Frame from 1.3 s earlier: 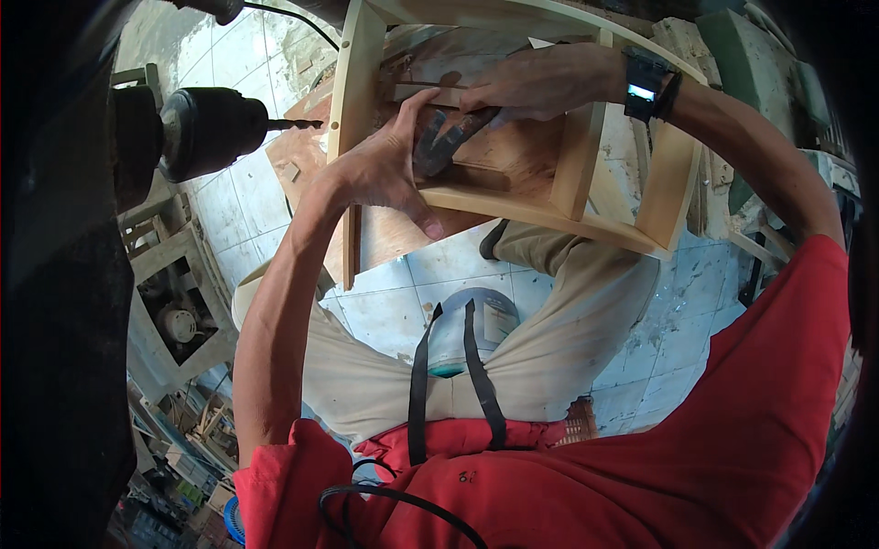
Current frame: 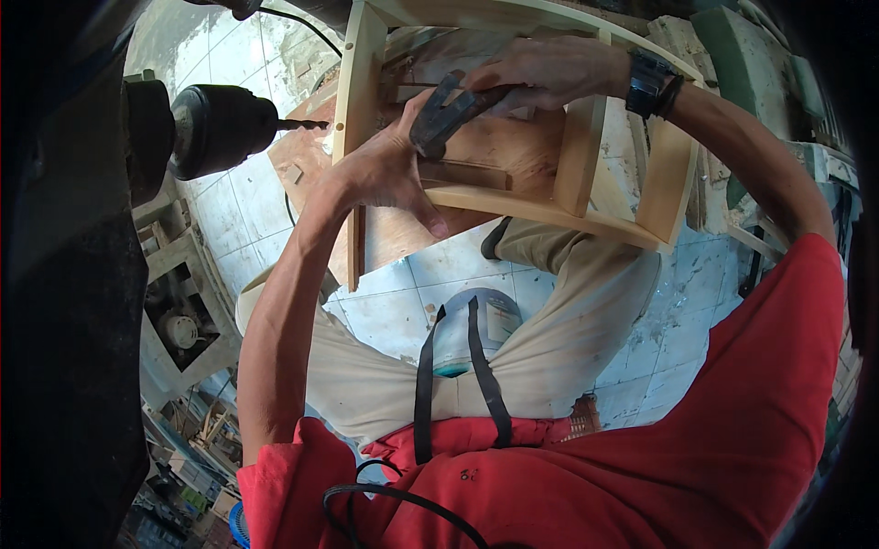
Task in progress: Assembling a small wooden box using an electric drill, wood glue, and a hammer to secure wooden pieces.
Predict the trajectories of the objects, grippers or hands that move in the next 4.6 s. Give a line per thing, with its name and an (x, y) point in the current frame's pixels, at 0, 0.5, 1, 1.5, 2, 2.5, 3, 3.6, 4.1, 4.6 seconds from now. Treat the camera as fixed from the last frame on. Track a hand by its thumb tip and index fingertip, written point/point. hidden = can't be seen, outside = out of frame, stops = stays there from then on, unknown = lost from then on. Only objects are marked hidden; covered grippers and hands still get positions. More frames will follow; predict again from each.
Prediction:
claw hammer with dark head: (463, 107) (464, 128) (465, 130) (470, 131) (471, 135) (467, 133) (475, 122) (532, 88) (646, 311) hidden
left hand: (441, 232)/(443, 91) (440, 227)/(442, 89) (443, 225)/(439, 84) (443, 226)/(441, 85) (443, 228)/(440, 87) (442, 224)/(438, 84) (439, 222)/(438, 81) (439, 216)/(453, 111) (425, 194)/(462, 161) (415, 206)/(460, 166)
right hand: (503, 110)/(468, 93) (495, 118)/(462, 109) (494, 124)/(466, 116) (494, 120)/(468, 110) (495, 129)/(472, 123) (493, 132)/(462, 126) (501, 113)/(460, 112) (592, 95)/(551, 60) (637, 308)/(637, 305) (630, 241)/(629, 234)

